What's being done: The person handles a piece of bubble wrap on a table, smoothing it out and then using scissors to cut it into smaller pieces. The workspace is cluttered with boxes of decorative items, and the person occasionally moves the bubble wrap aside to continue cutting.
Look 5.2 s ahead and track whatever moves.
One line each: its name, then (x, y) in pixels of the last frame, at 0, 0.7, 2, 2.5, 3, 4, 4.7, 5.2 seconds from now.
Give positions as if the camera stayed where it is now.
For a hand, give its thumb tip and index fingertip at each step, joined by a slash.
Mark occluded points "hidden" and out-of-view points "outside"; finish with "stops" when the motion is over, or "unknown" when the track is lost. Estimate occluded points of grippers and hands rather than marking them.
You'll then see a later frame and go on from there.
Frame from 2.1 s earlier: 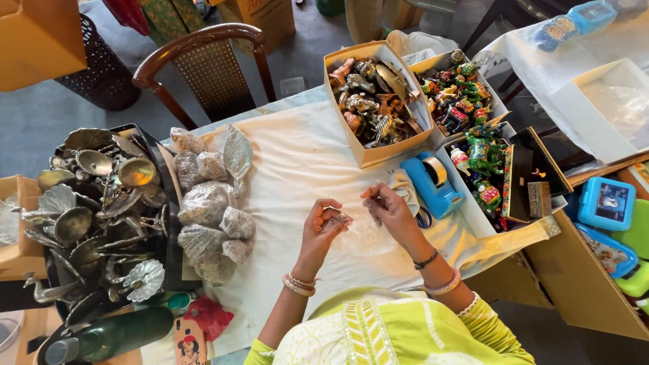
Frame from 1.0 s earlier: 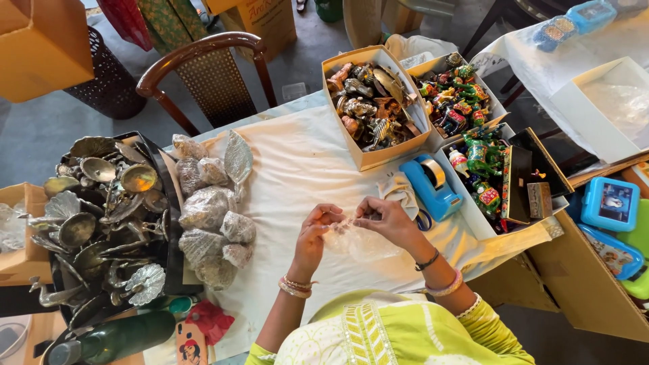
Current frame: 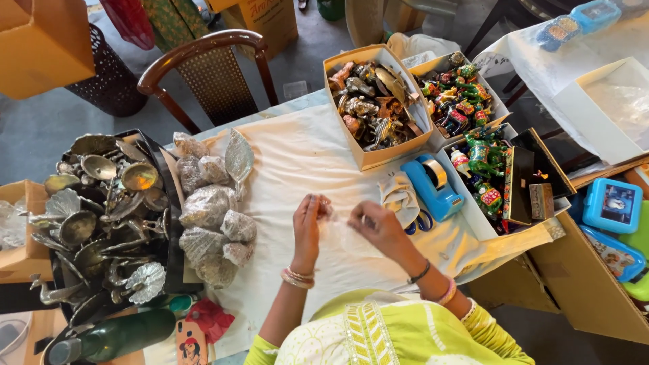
clear bubble wrap piece: (340, 229) (330, 232) (340, 235) (340, 240) (344, 235) (330, 222) (333, 235) (324, 231)
left hand: (314, 198)/(326, 206) (343, 222)/(346, 215) (329, 216)/(330, 218) (337, 222)/(339, 217) (340, 223)/(336, 227) (297, 199)/(303, 197) (335, 259)/(327, 232) (340, 245)/(331, 222)
right hand: (349, 224)/(356, 220) (349, 220)/(349, 202) (342, 217)/(348, 212) (350, 210)/(350, 207) (356, 205)/(356, 203) (357, 208)/(357, 205) (364, 216)/(369, 205) (400, 216)/(403, 212)

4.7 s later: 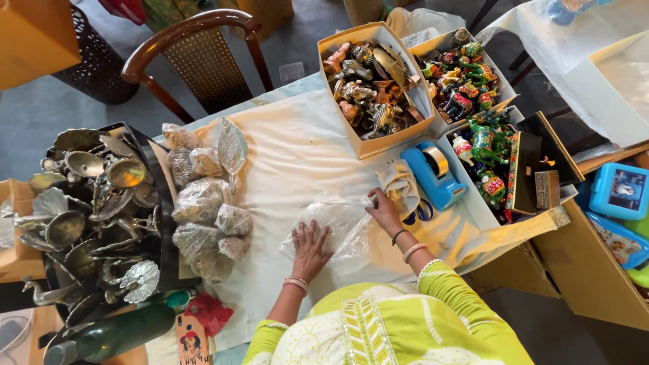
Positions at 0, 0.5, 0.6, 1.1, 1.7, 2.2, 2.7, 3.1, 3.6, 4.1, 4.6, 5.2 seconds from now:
clear bubble wrap piece: (333, 228) (324, 224) (323, 227) (318, 236) (322, 229) (314, 224) stops
blue-handled scissors: (419, 209) (419, 209) (419, 209) (419, 209) (419, 209) (410, 217) (430, 246) (402, 277) (373, 256) (376, 256) (377, 261) (371, 252)
left hand: (335, 252)/(327, 225) (340, 238)/(330, 215) (345, 254)/(338, 223) (317, 214)/(319, 205) (325, 197)/(324, 187) (355, 249)/(341, 217) (354, 239)/(342, 213) stops
right hand: (365, 208)/(369, 196) (401, 208)/(405, 203) (411, 214)/(414, 205) (403, 232)/(408, 226) (363, 260)/(354, 245) (419, 222)/(420, 208) (434, 265)/(439, 252) (404, 295)/(400, 289) (368, 267)/(374, 267) (372, 266)/(378, 269) (373, 272)/(381, 276) (367, 261)/(376, 265)

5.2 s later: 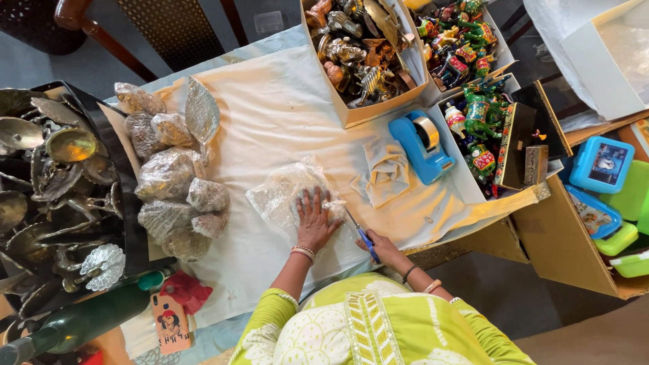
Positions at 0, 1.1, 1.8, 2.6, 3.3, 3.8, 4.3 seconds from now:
blue-handled scissors: (362, 234) (359, 223) (379, 238) (364, 227) (368, 224) (356, 213) (356, 215)
right hand: (356, 241)/(364, 244) (353, 240)/(371, 231) (374, 244)/(378, 251) (356, 233)/(367, 236) (362, 236)/(373, 232) (350, 228)/(364, 218) (351, 226)/(364, 221)

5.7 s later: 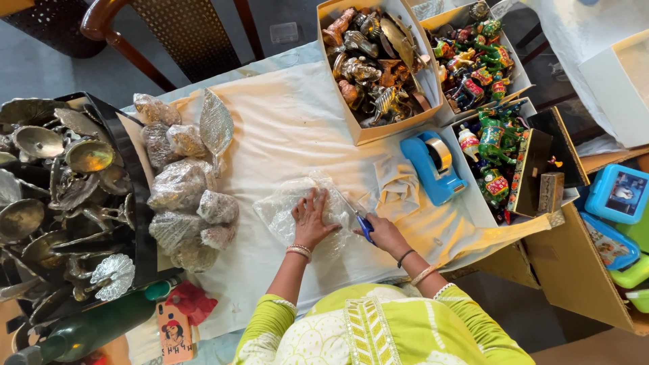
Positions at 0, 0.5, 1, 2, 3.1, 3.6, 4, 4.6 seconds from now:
blue-handled scissors: (359, 218) (354, 211) (351, 208) (373, 225) (382, 227) (380, 232) stops
left hand: (341, 230)/(324, 190) (340, 231)/(326, 192) (341, 230)/(326, 194) (343, 225)/(326, 191) (341, 204)/(336, 191) (342, 198)/(340, 196) (333, 196)/(330, 197) (329, 201)/(328, 200)
right hand: (353, 230)/(368, 225) (347, 223)/(362, 217) (344, 218)/(358, 213) (366, 238)/(378, 229) (374, 243)/(385, 226) (371, 249)/(384, 228) (374, 247)/(383, 223) (383, 237)/(380, 222)

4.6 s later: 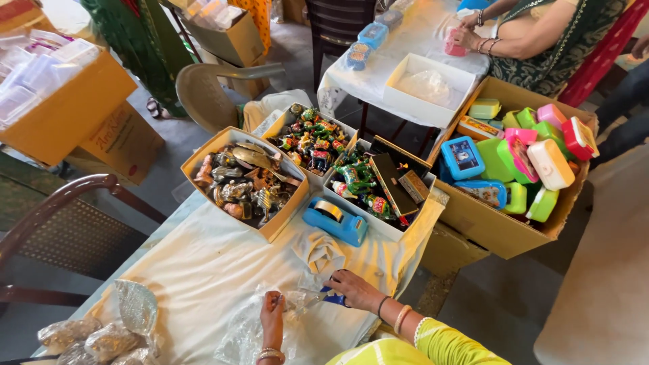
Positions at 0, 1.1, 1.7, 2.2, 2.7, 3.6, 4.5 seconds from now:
clear bubble wrap piece: (262, 324) (261, 319) (259, 309) (273, 313) (271, 318) (278, 317) (281, 314)
blue-handled scissors: (324, 295) (332, 285) (340, 285) stops
left hand: (283, 296)/(281, 295) (273, 295)/(273, 295) (271, 292)/(270, 290) (283, 292)/(283, 287) (315, 323)/(284, 292) (320, 325)/(294, 296) (320, 307)/(297, 291)
right hand: (336, 296)/(325, 285) (347, 299)/(339, 281) (389, 174)/(403, 154) (292, 309)/(285, 291) (300, 287)/(302, 283) (311, 260)/(315, 257) (330, 261)/(328, 260)

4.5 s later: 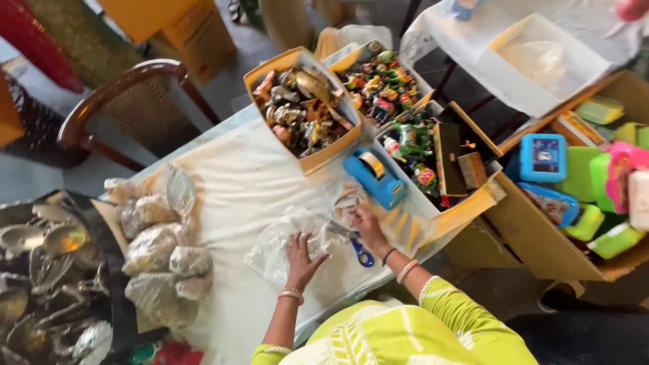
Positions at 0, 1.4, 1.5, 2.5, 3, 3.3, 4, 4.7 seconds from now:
clear bubble wrap piece: (290, 246) (314, 243) (313, 243) (295, 237) (286, 232) (290, 231) (284, 236) (280, 236)
left hand: (327, 254)/(310, 232) (289, 220)/(282, 215) (288, 221)/(281, 217) (276, 222)/(269, 212) (260, 238)/(251, 232) (267, 240)/(253, 229) (305, 239)/(288, 217) (293, 231)/(286, 220)
right hand: (351, 216)/(348, 214) (325, 235)/(318, 215) (327, 236)/(320, 215) (276, 213)/(281, 203) (281, 200)/(288, 184) (303, 222)/(308, 202) (332, 208)/(333, 202) (337, 214)/(340, 203)

